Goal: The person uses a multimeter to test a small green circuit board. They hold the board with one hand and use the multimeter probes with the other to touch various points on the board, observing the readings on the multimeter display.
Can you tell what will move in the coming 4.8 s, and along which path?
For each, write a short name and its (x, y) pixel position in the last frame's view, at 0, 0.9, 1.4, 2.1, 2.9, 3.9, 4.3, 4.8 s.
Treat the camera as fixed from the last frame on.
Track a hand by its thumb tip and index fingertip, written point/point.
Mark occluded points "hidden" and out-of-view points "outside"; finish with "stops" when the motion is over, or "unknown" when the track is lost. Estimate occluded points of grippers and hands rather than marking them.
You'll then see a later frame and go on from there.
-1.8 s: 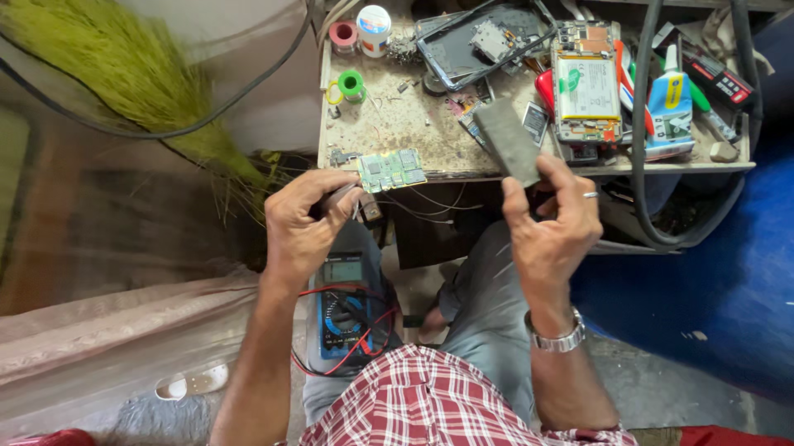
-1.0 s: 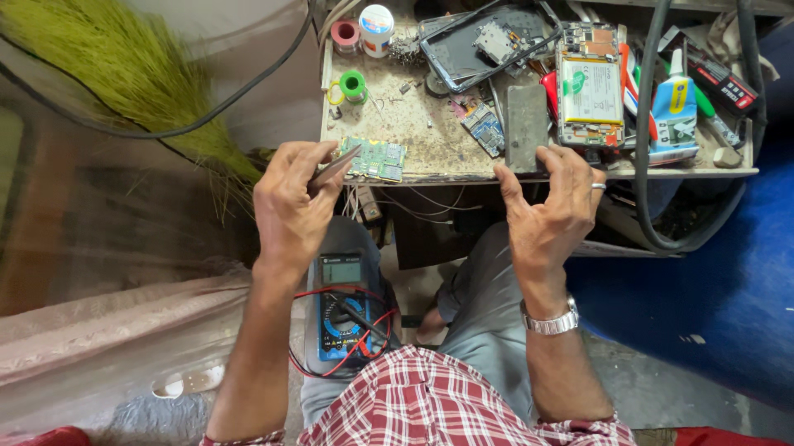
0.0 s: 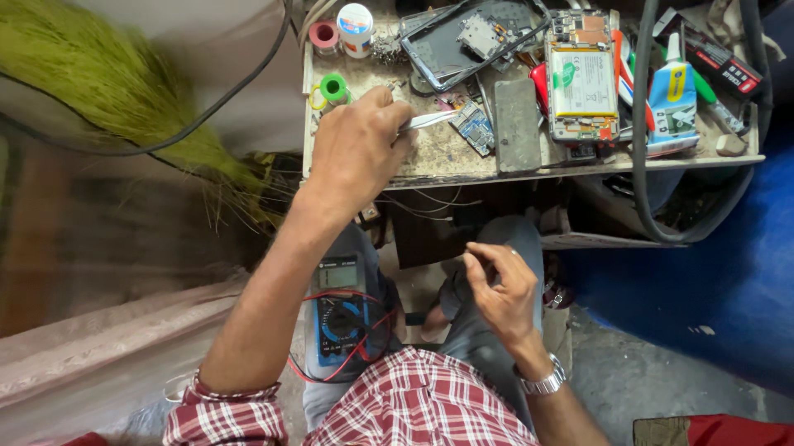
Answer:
metal tweezers: (426, 120) (372, 170) (366, 300) (363, 293) stops
tiny silver component: (415, 129) (415, 129) (413, 125) (411, 120) (410, 122) (412, 115) stops
left hand: (413, 137)/(406, 121) (377, 185)/(368, 174) (378, 301)/(375, 298) (376, 294)/(373, 294) stops
right hand: (461, 248)/(467, 235) (476, 254)/(481, 242) (427, 148)/(429, 141) (429, 121)/(430, 113) (423, 125)/(429, 118) (415, 126)/(422, 114) (437, 119)/(425, 107) (432, 117)/(430, 106)

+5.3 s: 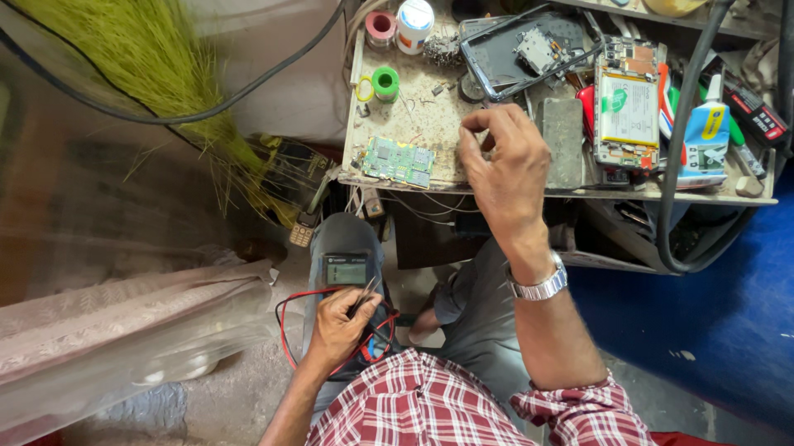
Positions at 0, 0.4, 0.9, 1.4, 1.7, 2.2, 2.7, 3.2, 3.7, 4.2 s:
right hand: (466, 133)/(471, 125) (479, 136)/(481, 124) (481, 151)/(488, 145) (460, 138)/(469, 131) (462, 139)/(469, 130) (478, 155)/(481, 143) (461, 142)/(470, 134) (461, 144)/(464, 139) (493, 190)/(496, 177) (507, 269)/(509, 257)

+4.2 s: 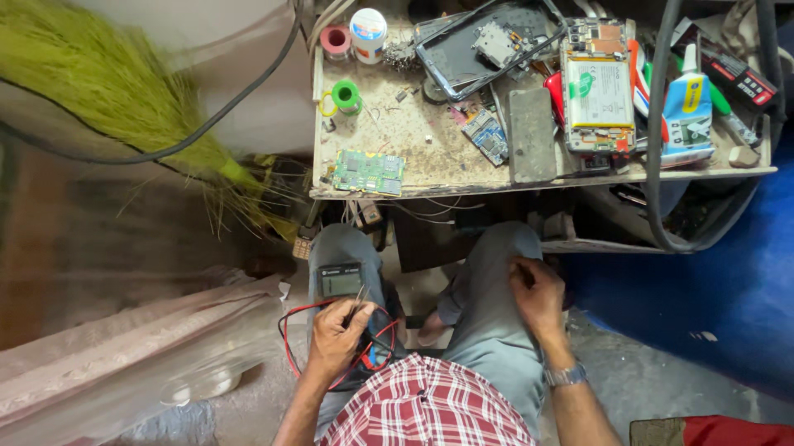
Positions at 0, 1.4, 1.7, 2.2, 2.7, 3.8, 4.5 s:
right hand: (512, 264)/(513, 251) (514, 245)/(516, 235) stops

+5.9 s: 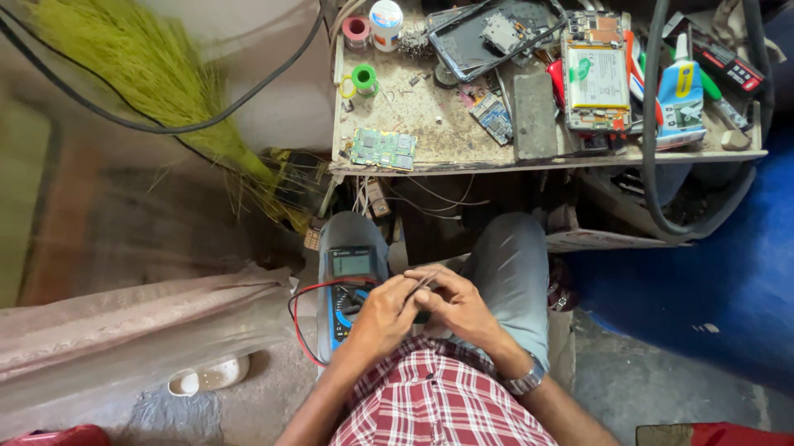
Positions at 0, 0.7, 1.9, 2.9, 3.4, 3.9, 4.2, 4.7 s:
small green circuit board: (383, 149) (383, 149) (397, 150) (411, 210) (412, 213) (412, 212) (408, 229) (381, 196)
metal tweezers: (418, 287) (470, 133) (434, 160) (451, 221) (453, 219) (452, 217) (442, 235) (474, 131)
left hand: (421, 294)/(424, 282) (404, 301)/(399, 281) (384, 293)/(383, 280) (363, 229)/(365, 213) (363, 229)/(364, 215) (370, 232)/(367, 213) (391, 261)/(373, 206) (372, 232)/(343, 193)
right hand: (415, 292)/(404, 275) (468, 144)/(474, 124) (406, 178)/(417, 118) (433, 234)/(438, 173) (435, 236)/(439, 172) (434, 236)/(438, 171) (435, 250)/(425, 190) (458, 132)/(465, 117)

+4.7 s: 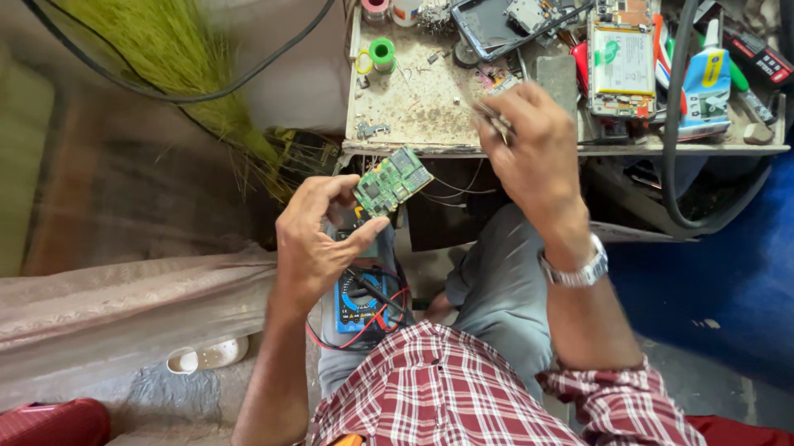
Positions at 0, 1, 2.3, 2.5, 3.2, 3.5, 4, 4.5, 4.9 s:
small green circuit board: (393, 182) (402, 125) stops
metal tweezers: (493, 119) (499, 166) (466, 233) (466, 233) (456, 235) (456, 233) (489, 136) (484, 99) (489, 152)
tiny silver component: (457, 103) (449, 190) (425, 251) (424, 253) (422, 256) (423, 254) hidden hidden hidden
left hand: (383, 219)/(354, 178) (433, 201)/(413, 168) (423, 258)/(415, 248) (422, 259)/(415, 248) (418, 259)/(414, 249) (418, 259)/(414, 250) (414, 255)/(403, 232) (377, 251)/(371, 238) (363, 258)/(356, 242)
right hand: (475, 119)/(484, 104) (461, 184)/(453, 179) (423, 242)/(416, 239) (423, 244)/(417, 241) (419, 242)/(407, 248) (424, 245)/(413, 249) (462, 141)/(470, 139) (477, 100)/(478, 79) (483, 163)/(492, 156)

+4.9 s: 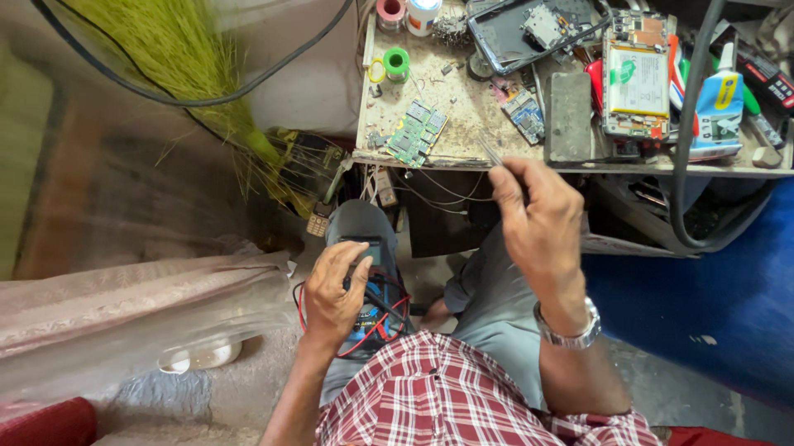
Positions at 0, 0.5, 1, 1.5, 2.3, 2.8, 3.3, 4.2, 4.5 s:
metal tweezers: (499, 161) (435, 265) (387, 282) (542, 124) (514, 130) stops
red and black test leads: (362, 313) (362, 313) (348, 318) (352, 325) (387, 329) (378, 337) (410, 381) (465, 370) (476, 400)
left hand: (367, 262)/(361, 246) (324, 266)/(318, 253) (338, 296)/(327, 278) (321, 319)/(318, 310) (364, 345)/(372, 338) (335, 356)/(346, 350) (400, 422)/(422, 387) (356, 326)/(360, 325) (363, 321)/(372, 318)
right hand: (495, 173)/(504, 166) (421, 274)/(423, 266) (369, 299)/(377, 283) (537, 140)/(549, 123) (423, 311)/(419, 304) (432, 299)/(418, 267) (388, 294)/(387, 305) (635, 276)/(637, 268) (607, 296)/(585, 269)

